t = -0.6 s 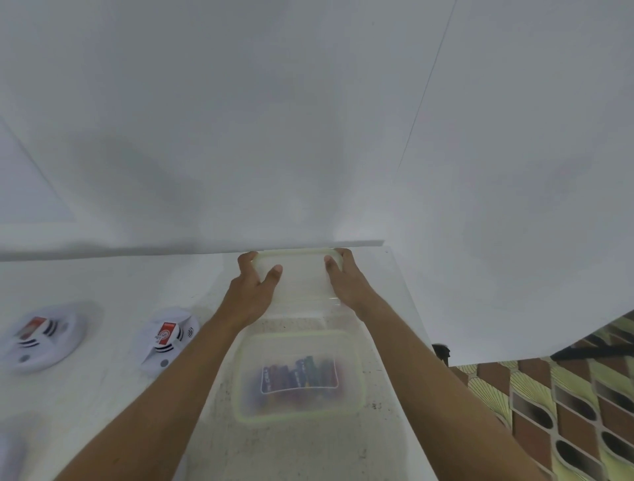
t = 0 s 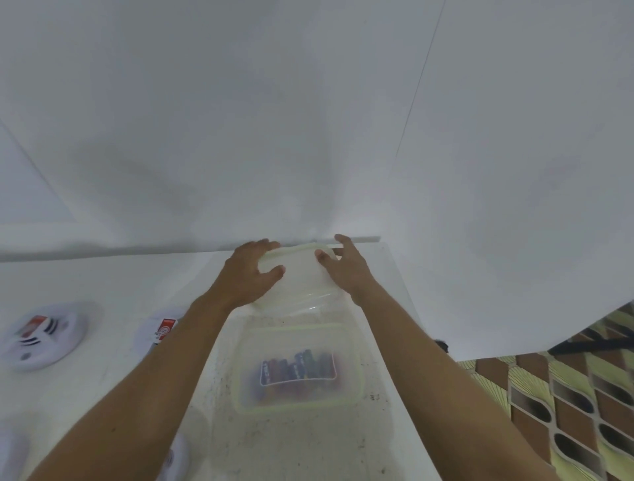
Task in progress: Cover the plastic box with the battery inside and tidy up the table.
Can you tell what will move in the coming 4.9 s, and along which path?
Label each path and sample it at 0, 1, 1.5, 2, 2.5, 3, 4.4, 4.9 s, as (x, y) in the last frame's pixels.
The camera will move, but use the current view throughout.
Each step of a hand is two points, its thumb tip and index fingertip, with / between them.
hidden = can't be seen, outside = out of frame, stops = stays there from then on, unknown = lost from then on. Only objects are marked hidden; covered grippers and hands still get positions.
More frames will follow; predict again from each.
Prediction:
empty translucent plastic box with lid: (296, 277) (292, 274) (293, 277) (284, 278) (280, 279) (286, 279) (283, 284) (285, 288)
left hand: (282, 265)/(275, 238) (285, 265)/(273, 253) (263, 262)/(261, 280) (276, 267)/(255, 240) (272, 262)/(255, 241) (265, 270)/(236, 271) (288, 286)/(266, 253) (256, 287)/(231, 275)
right hand: (319, 248)/(333, 235) (316, 243)/(319, 243) (314, 254)/(316, 252) (295, 249)/(286, 247) (296, 250)/(286, 248) (310, 252)/(322, 247) (312, 250)/(301, 249) (326, 277)/(330, 274)

